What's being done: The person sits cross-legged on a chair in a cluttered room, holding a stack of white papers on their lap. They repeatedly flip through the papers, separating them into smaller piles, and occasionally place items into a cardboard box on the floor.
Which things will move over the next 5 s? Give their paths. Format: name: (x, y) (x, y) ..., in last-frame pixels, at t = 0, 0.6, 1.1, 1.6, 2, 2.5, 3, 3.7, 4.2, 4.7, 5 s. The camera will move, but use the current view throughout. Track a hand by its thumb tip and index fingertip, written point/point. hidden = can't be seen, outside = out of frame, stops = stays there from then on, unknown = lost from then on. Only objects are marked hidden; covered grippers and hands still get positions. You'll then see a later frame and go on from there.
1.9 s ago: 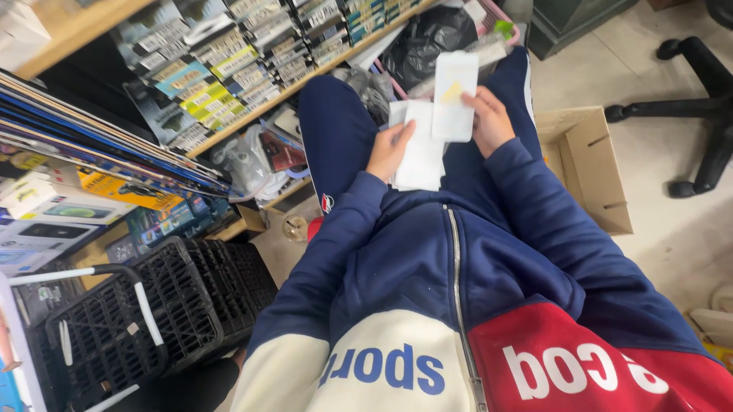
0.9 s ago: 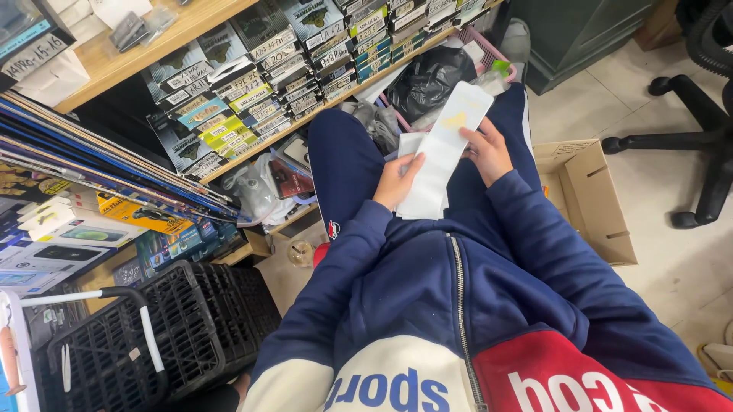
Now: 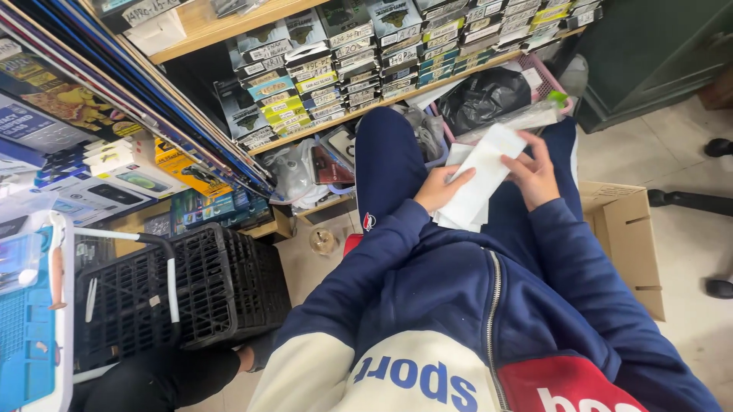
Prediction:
stack of white paper sleeves: (463, 200) (459, 196) (463, 188) (468, 189) (466, 183) (458, 198) (462, 203) (465, 206) (466, 203) stops
white screen protector with gold logo: (490, 160) (493, 167) (634, 233) hidden hidden hidden hidden hidden hidden hidden hidden
white paper sleeve: (476, 183) (489, 171) (634, 233) (592, 288) hidden hidden hidden hidden hidden hidden hidden
black screen protector with gold logo: hidden hidden hidden hidden hidden hidden hidden (539, 144) (500, 161) stops
white paper sleeve: hidden hidden hidden hidden hidden (484, 182) (475, 190) (480, 177) (467, 167) (462, 163) (460, 163)
left hand: (478, 172)/(478, 173) (469, 162)/(473, 165) (468, 171)/(477, 171) (470, 171)/(482, 166) (465, 173)/(473, 156) (473, 173)/(470, 154) (478, 177)/(471, 172) (479, 176)/(477, 179) (481, 171)/(476, 183) (470, 164)/(467, 178) (468, 168)/(464, 183)
right hand: (502, 158)/(519, 132) (517, 152)/(522, 142) (672, 235)/(678, 235) (609, 297)/(629, 296) (592, 173)/(598, 163) (507, 157)/(509, 148) (492, 163)/(491, 164) (564, 135)/(555, 147) (515, 147)/(519, 143) (480, 171)/(470, 162) (487, 165)/(486, 146)

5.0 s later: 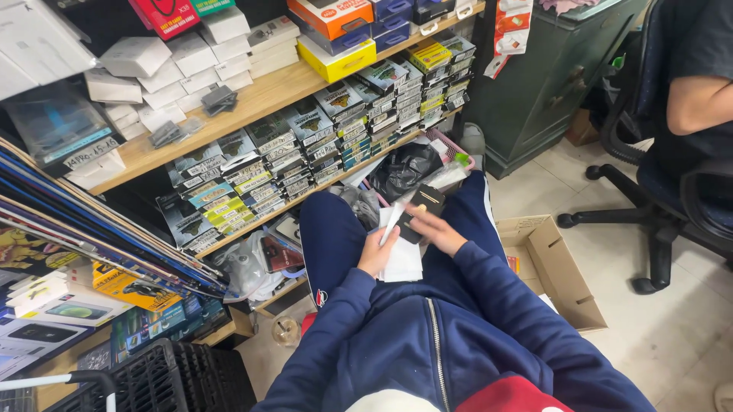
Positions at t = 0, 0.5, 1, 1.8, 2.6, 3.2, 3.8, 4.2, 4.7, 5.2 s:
black screen protector with gold logo: (420, 213) (422, 212) (418, 212) (409, 202) (415, 210) (417, 210) (413, 207) (417, 212) (413, 211) (407, 207)
left hand: (398, 227)/(399, 240) (402, 225)/(403, 237) (397, 226)/(401, 232) (392, 224)/(394, 228) (394, 221)/(399, 227) (396, 222)/(401, 225) (389, 223)/(394, 225) (398, 222)/(402, 228) (393, 220)/(397, 232) (388, 221)/(391, 222)
right hand: (411, 221)/(407, 207) (416, 220)/(413, 200) (409, 221)/(406, 202) (417, 213)/(412, 205) (429, 199)/(432, 182) (419, 206)/(418, 189) (405, 226)/(399, 204) (424, 205)/(430, 182) (425, 202)/(431, 182) (407, 229)/(397, 218)

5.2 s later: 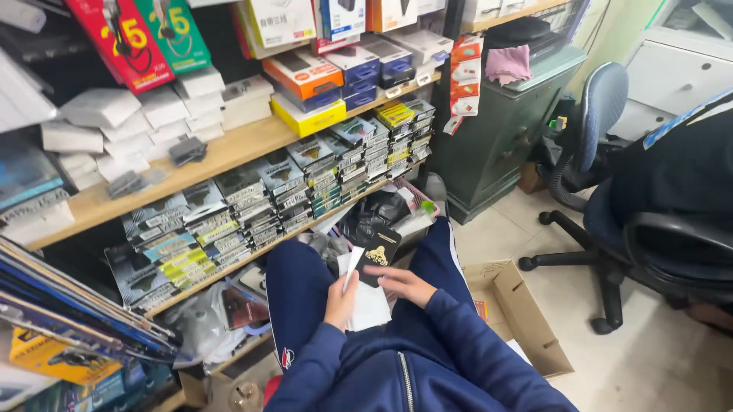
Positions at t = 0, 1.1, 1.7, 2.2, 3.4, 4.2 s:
black screen protector with gold logo: (377, 256) (390, 259) (389, 260) (379, 255) (385, 259) (393, 247)
white paper sleeve: (352, 268) (359, 269) (361, 269) (353, 265) (365, 273) (377, 291)
left hand: (358, 271)/(361, 272) (366, 272)/(368, 276) (366, 273)/(370, 286) (359, 269)/(365, 275) (371, 269)/(374, 273) (370, 274)/(372, 277)
right hand: (377, 279)/(367, 267) (378, 282)/(368, 271) (383, 263)/(379, 248) (375, 276)/(364, 274) (389, 258)/(387, 259) (396, 253)/(396, 244)

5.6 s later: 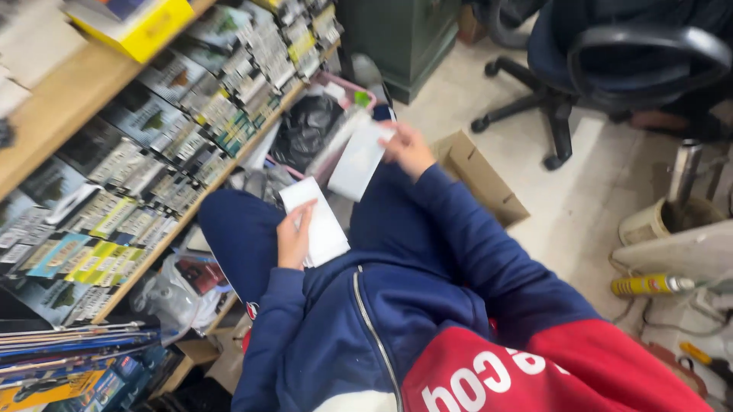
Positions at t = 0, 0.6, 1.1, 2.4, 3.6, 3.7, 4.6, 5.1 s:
white paper sleeve: (360, 159) (470, 221) hidden hidden hidden hidden hidden hidden
left hand: (310, 206)/(316, 199) (314, 214)/(317, 204) (305, 207)/(299, 191) (328, 205)/(328, 203) (318, 197)/(320, 195) stops
right hand: (378, 139)/(379, 126) (485, 207)/(490, 196) (424, 145)/(421, 138) (346, 159)/(346, 158) (347, 157)/(352, 127) (341, 167)/(333, 143) stops

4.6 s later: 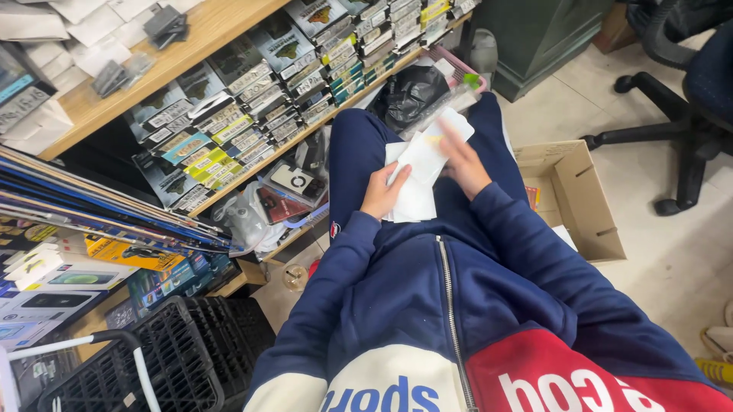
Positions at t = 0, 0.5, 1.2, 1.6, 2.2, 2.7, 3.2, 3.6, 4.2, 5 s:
white screen protector with gold logo: (439, 140) (436, 139) (423, 130) (424, 132) (435, 147) (435, 148) (439, 149) (438, 146) (436, 148) (426, 141)
white paper sleeve: (417, 171) (418, 168) (405, 161) (406, 161) (413, 175) (410, 175) (414, 174) (412, 173) (412, 174) (402, 169)
left hand: (413, 167)/(415, 168) (411, 165)/(412, 166) (401, 159)/(406, 163) (404, 161)/(404, 158) (411, 170)/(411, 170) (409, 172)/(411, 173) (413, 170)/(415, 169) (411, 170)/(412, 167) (408, 168)/(412, 168) (398, 164)/(404, 164)
right hand: (439, 141)/(442, 124) (442, 141)/(445, 122) (429, 155)/(422, 136) (442, 139)/(434, 128) (433, 142)/(432, 123) (435, 146)/(434, 129) (436, 146)/(431, 133) (415, 163)/(404, 154) (436, 148)/(429, 131) (425, 164)/(417, 141)

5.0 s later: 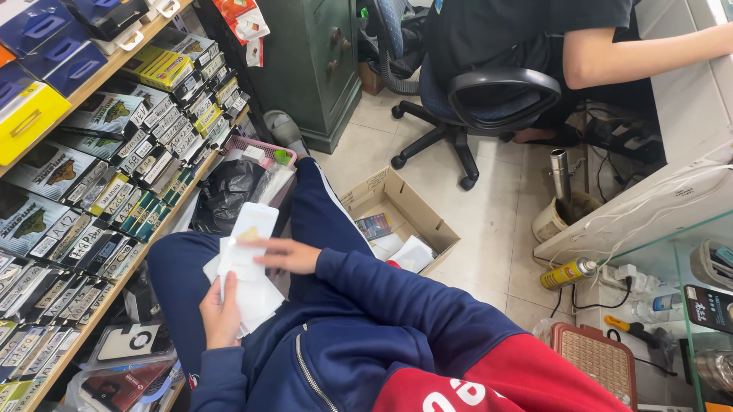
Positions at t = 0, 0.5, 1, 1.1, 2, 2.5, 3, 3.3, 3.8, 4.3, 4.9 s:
white screen protector with gold logo: (249, 238) (244, 236) (247, 237) (248, 235) (262, 239) stops
right hand: (257, 261)/(240, 242) (258, 257)/(239, 239) (264, 232)/(255, 211) (262, 238)/(260, 204) (262, 234)/(251, 212) (265, 230)/(259, 204) (255, 260)/(238, 244) (260, 235)/(249, 215) (257, 246)/(244, 227) (254, 255)/(238, 238) (257, 243)/(245, 221)

